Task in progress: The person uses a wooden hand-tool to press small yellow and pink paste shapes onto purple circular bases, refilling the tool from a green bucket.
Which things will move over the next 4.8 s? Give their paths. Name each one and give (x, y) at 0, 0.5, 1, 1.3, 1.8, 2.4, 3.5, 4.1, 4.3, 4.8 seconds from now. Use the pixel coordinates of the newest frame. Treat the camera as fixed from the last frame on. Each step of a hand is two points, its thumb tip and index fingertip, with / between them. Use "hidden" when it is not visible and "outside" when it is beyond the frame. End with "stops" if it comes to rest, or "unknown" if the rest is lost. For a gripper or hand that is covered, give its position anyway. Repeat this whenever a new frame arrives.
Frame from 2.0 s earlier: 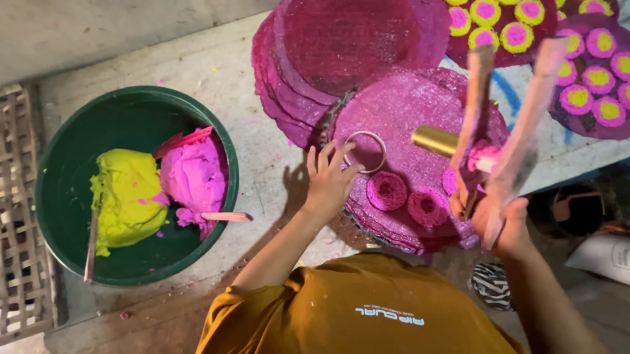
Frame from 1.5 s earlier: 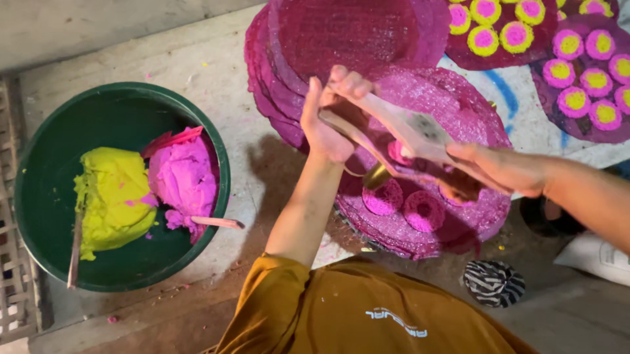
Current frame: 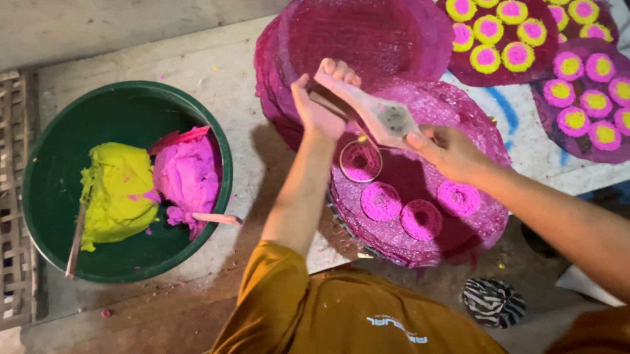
wooden dough press with brass tube: (386, 122) (444, 110) (523, 143) (467, 132) (382, 101) (388, 95) (533, 144) (396, 278) (353, 335) outside
thin ring mold: (360, 161) (367, 164) (380, 127) (377, 131) (377, 131) (377, 131) (391, 127) (407, 164) stops
left hand: (307, 76)/(328, 76) (369, 187)/(360, 132) (381, 152)/(375, 92) (384, 94)/(388, 65) (305, 51)/(318, 64) (319, 49)/(326, 63) (401, 149)/(373, 101) (405, 259)/(420, 235) (349, 319)/(367, 294) outside/(209, 330)
right hand: (411, 136)/(415, 153) (489, 161)/(448, 166) (562, 193)/(495, 184) (504, 162)/(472, 189) (412, 106)/(425, 138) (416, 100)/(419, 112) (555, 184)/(503, 189) (459, 317)/(459, 263) (415, 338)/(399, 288) outside

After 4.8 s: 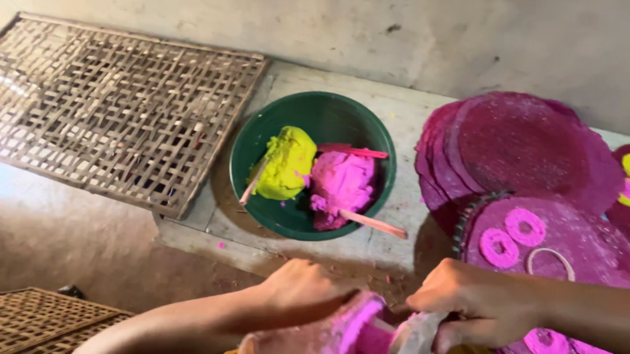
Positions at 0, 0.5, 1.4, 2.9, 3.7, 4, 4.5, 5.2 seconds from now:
wooden dough press with brass tube: (369, 326) (314, 206) (267, 186) (265, 174) (270, 182) (274, 183) (279, 186) (280, 188)
red plastic spatula: (354, 151) (354, 151) (354, 151) (354, 151) (354, 151) (364, 149) (359, 135) (352, 123)
pink-stained wooden stick: (372, 223) (372, 223) (372, 223) (380, 165) (412, 192) (403, 179) stops
left hand: (349, 299)/(358, 288) (297, 237)/(323, 226) (285, 197)/(278, 181) (278, 168)/(249, 146) (284, 178)/(256, 156) (292, 179)/(259, 158) (294, 176)/(265, 156) (294, 179)/(267, 159)
right hand: (441, 349)/(438, 326) (382, 152)/(368, 152) (369, 194)/(361, 174) (358, 173)/(362, 172) (395, 209)/(385, 208) (384, 154)/(375, 146) (379, 130)/(367, 132) (354, 130)/(348, 135)

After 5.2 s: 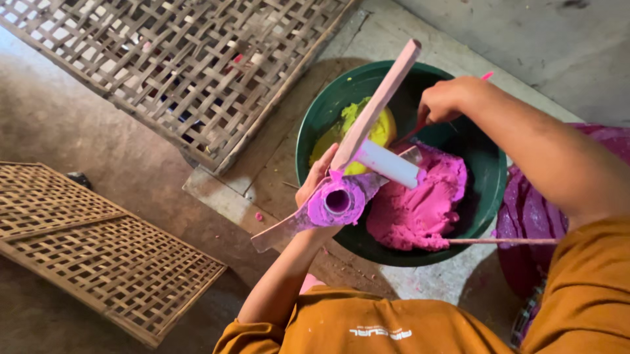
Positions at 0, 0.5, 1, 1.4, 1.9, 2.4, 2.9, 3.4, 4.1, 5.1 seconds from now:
wooden dough press with brass tube: (339, 190) (337, 194) (335, 190) (335, 189) (331, 186) (331, 185) (331, 186) (325, 182) (335, 188) (329, 185)
red plastic spatula: (433, 114) (418, 109) (425, 97) (433, 102) (416, 118) (415, 182) (420, 231) (451, 187) (457, 175) (438, 94)
left hand: (358, 186)/(333, 146) (357, 190)/(330, 150) (359, 189)/(330, 148) (360, 186)/(330, 143) (354, 182)/(324, 140) (347, 178)/(325, 143) (355, 187)/(327, 147) (343, 183)/(322, 146) (355, 188)/(326, 150) (353, 186)/(325, 145)
right hand: (434, 125)/(421, 125) (416, 128)/(406, 129) (423, 112)/(410, 113) (431, 117)/(418, 118) (405, 141)/(395, 142) (398, 203)/(399, 201) (412, 229)/(407, 223) (454, 198)/(460, 184) (472, 161)/(485, 179) (434, 121)/(431, 123)

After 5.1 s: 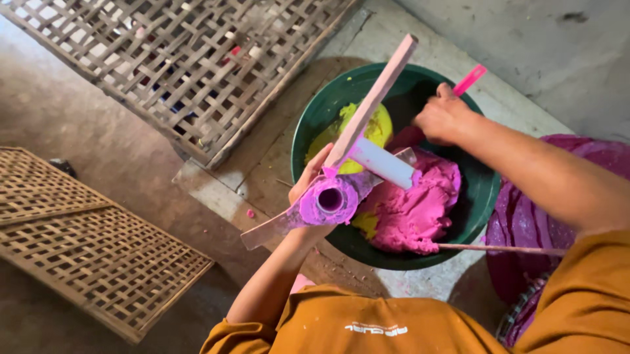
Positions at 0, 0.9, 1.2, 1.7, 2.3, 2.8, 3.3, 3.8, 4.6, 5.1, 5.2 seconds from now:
red plastic spatula: (440, 106) (431, 128) (396, 233) (413, 249) (457, 151) (448, 149) (454, 156) hidden hidden (468, 208) (468, 208)
lump of pink dough: (411, 205) (411, 205) (412, 210) (406, 224) (407, 224) (407, 224) (407, 219) (396, 223) stops
right hand: (433, 132)/(430, 134) (403, 168)/(401, 160) (395, 243)/(384, 220) (409, 252)/(391, 232) (456, 153)/(447, 149) (436, 157)/(426, 153) (454, 159)/(445, 155) (434, 184)/(426, 170) (408, 176)/(396, 174) (363, 179)/(366, 164) (357, 175)/(361, 161)

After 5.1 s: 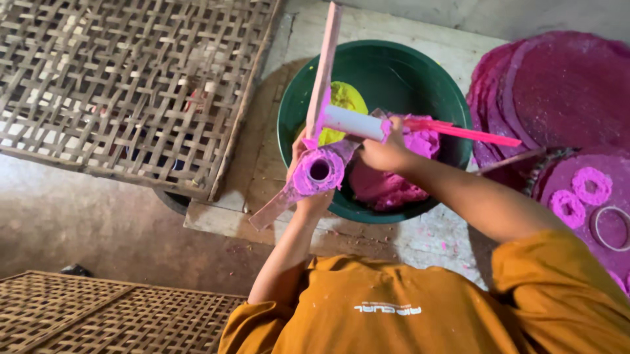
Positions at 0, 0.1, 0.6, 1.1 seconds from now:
right hand: (351, 151)/(347, 138) (345, 150)/(343, 137) (368, 144)/(367, 145) (353, 153)/(350, 145)

